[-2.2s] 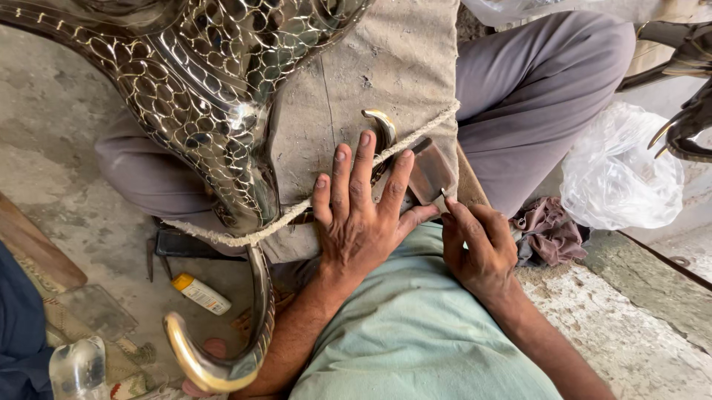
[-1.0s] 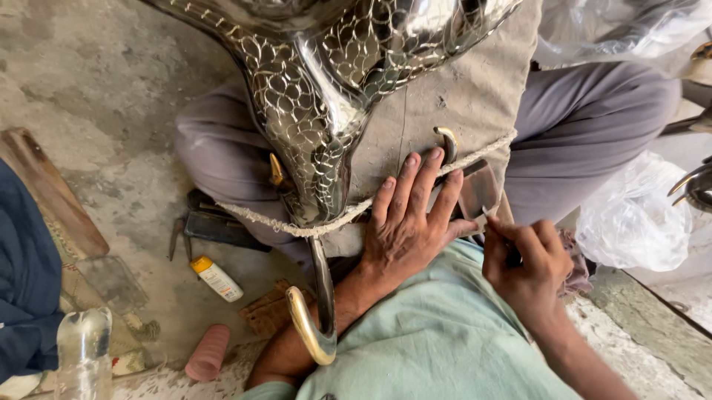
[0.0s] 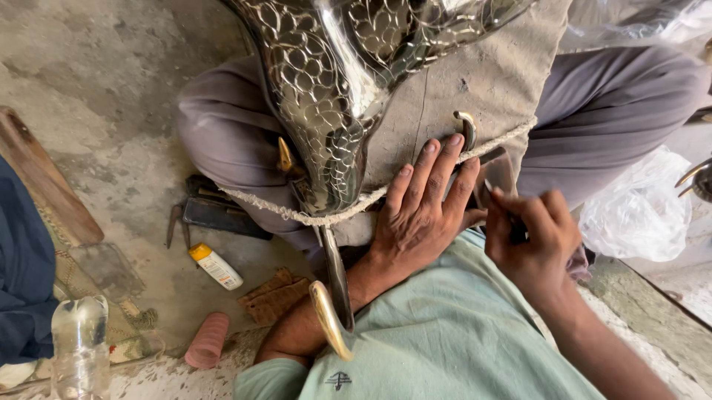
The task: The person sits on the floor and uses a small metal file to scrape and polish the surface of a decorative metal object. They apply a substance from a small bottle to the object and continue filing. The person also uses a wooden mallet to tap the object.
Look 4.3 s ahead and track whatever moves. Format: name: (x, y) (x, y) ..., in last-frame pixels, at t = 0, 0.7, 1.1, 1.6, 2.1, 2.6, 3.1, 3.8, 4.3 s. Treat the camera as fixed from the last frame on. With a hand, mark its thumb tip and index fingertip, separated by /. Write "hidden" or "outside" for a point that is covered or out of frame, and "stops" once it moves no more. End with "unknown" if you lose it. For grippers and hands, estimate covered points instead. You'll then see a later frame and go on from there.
small metal engraving chisel: (497, 201) (500, 186) (501, 216) (492, 175) (499, 208) (502, 177) (498, 217) (496, 185) (505, 208)
left hand: (490, 207)/(469, 152) (489, 208)/(469, 153) (480, 200)/(464, 152) (609, 313)/(578, 263) (601, 304)/(570, 273) (603, 288)/(564, 267) (599, 281)/(560, 269) (602, 298)/(560, 275) (615, 295)/(570, 272)
right hand: (493, 204)/(499, 201) (502, 199)/(507, 196) (500, 196)/(503, 191) (599, 210)/(602, 215) (536, 183)/(538, 180) (525, 196)/(528, 192) (531, 191)/(537, 185) (516, 177)/(525, 168) (516, 189)/(526, 180)

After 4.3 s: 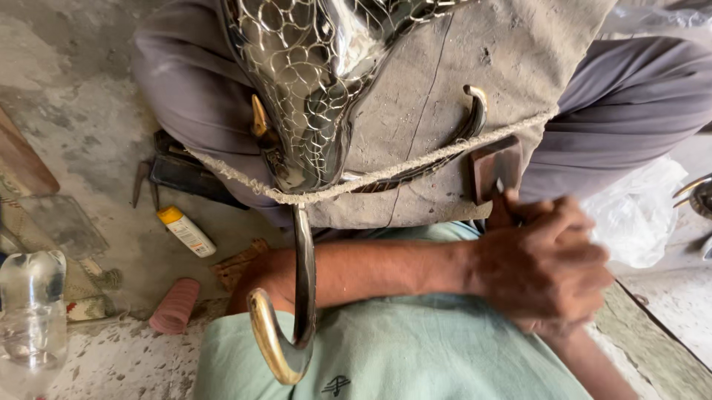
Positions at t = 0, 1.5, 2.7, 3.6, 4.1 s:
small metal engraving chisel: (508, 202) (510, 185) (556, 296) (536, 225) (510, 212)
left hand: (614, 310)/(568, 278) (614, 297)/(609, 262) (553, 321)/(571, 309) (508, 246)/(520, 223) (485, 195)/(475, 133)
right hand: (524, 183)/(537, 174) (520, 182)/(534, 162) (516, 281)/(519, 270) (519, 228)/(545, 206) (505, 214)/(523, 193)

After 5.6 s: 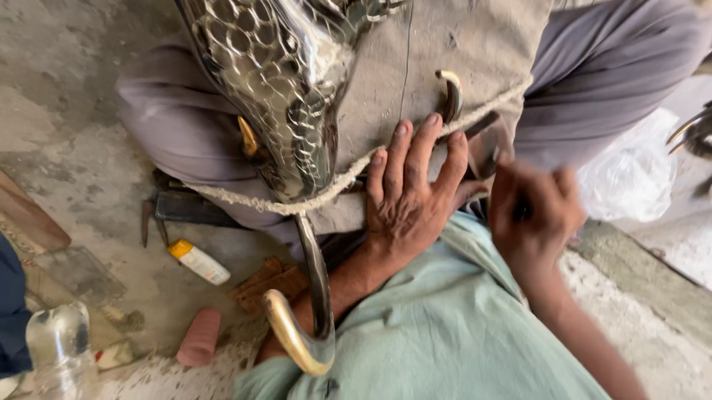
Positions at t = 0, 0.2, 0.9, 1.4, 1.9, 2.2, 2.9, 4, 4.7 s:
small metal engraving chisel: (507, 181) (517, 170) (499, 209) (512, 173) (512, 180) (514, 166) (503, 213) (508, 245) (539, 267)
left hand: (490, 191)/(455, 138) (490, 196)/(459, 147) (486, 192)/(459, 145) (484, 192)/(457, 147) (486, 197)/(456, 147) (469, 186)/(456, 147) (483, 185)/(458, 144) (519, 265)/(516, 237) (534, 292)/(537, 279)
right hand: (505, 174)/(506, 169) (507, 175)/(505, 181) (505, 183)/(503, 179) (504, 177)/(507, 174) (501, 170)/(499, 171) (505, 177)/(503, 180) (500, 173)/(503, 181) (499, 253)/(493, 229) (503, 260)/(505, 246)

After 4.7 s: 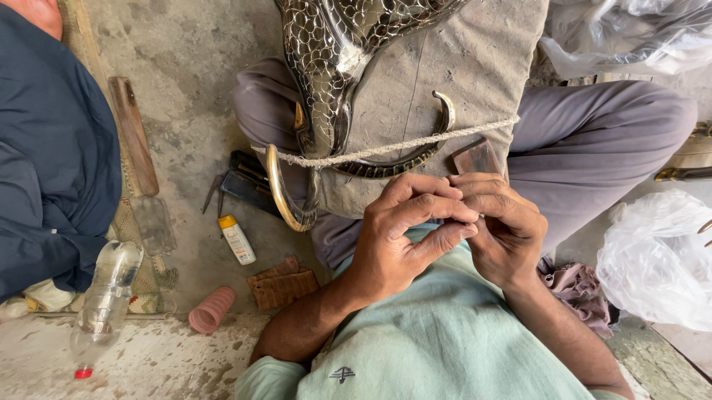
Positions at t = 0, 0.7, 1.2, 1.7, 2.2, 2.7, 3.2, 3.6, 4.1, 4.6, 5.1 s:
small metal engraving chisel: (478, 218) (477, 216) (470, 215) (463, 213) (457, 209) (458, 206) (494, 191) (482, 183) (481, 166) (480, 190) (487, 157)
left hand: (469, 236)/(467, 216) (466, 231)/(463, 212) (452, 226)/(457, 213) (447, 218)/(452, 208) (440, 209)/(449, 204) (439, 203)/(449, 196) (461, 192)/(452, 153) (466, 183)/(442, 129) (467, 187)/(444, 131) stops
right hand: (453, 215)/(457, 205) (449, 216)/(452, 203) (449, 219)/(447, 204) (445, 209)/(451, 201) (440, 208)/(446, 195) (439, 206)/(442, 192) (500, 199)/(500, 178) (486, 192)/(481, 170) (480, 170)/(480, 162) (484, 173)/(484, 170) (482, 164)/(484, 161)

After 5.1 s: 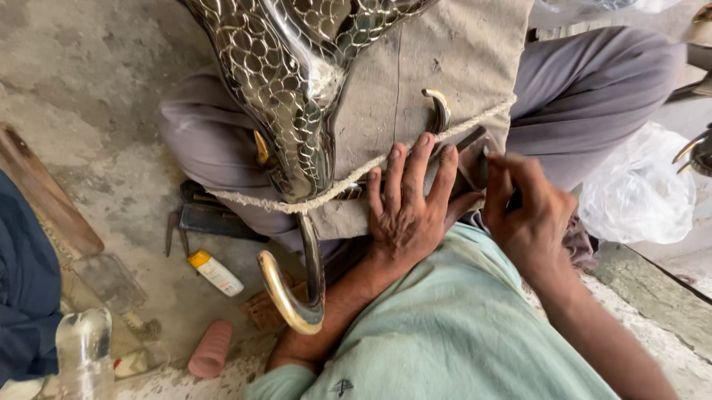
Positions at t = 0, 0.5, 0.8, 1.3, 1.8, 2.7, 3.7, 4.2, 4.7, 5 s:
small metal engraving chisel: (498, 173) (493, 193) (491, 187) (488, 212) (498, 164) (496, 170) (484, 209) (492, 170) (495, 187) (493, 183)
left hand: (480, 202)/(448, 153) (477, 201)/(447, 151) (475, 196)/(443, 150) (476, 197)/(445, 151) (474, 196)/(445, 151) (478, 200)/(446, 153) (469, 196)/(443, 150) (457, 189)/(442, 150) (468, 195)/(445, 148) (453, 186)/(443, 148)
right hand: (494, 181)/(497, 178) (486, 179)/(489, 180) (486, 183)/(489, 182) (491, 183)/(491, 182) (493, 179)/(493, 179) (491, 174)/(491, 169) (489, 199)/(484, 190) (489, 182)/(487, 180) (485, 184)/(485, 181) (485, 177)/(482, 177)

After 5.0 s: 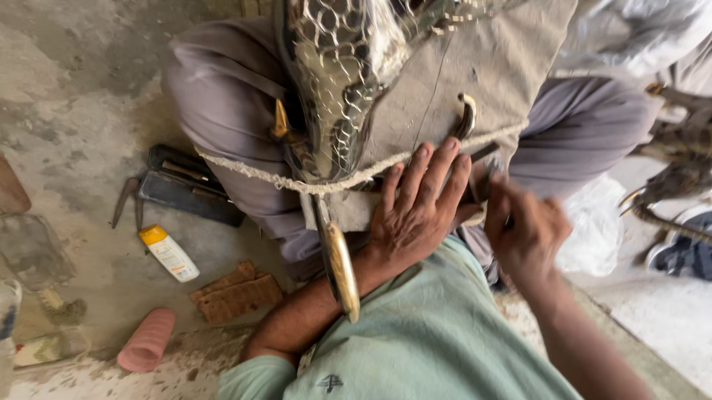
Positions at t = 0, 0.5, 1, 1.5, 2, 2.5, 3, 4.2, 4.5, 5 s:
small metal engraving chisel: (501, 194) (488, 222) (507, 180) (503, 193) (417, 259) (397, 265) (444, 296) (225, 256) (300, 192) (406, 147)
flat wooden mallet: hidden hidden hidden hidden hidden hidden hidden (477, 214) (498, 214) (598, 142)
left hand: (462, 191)/(462, 152) (471, 194)/(462, 147) (461, 192)/(458, 153) (458, 191)/(458, 152) (351, 244)/(341, 242) (374, 254)/(364, 244) (370, 312)/(348, 292) (268, 250)/(198, 242) (345, 199)/(304, 169) (424, 152)/(406, 112)
right hand: (494, 187)/(492, 186) (496, 188)/(492, 186) (499, 184)/(499, 182) (496, 187)/(494, 182) (410, 256)/(413, 247) (393, 274)/(389, 256) (450, 293)/(449, 262) (536, 137)/(534, 128) (481, 161)/(488, 130) (560, 158)/(582, 145)

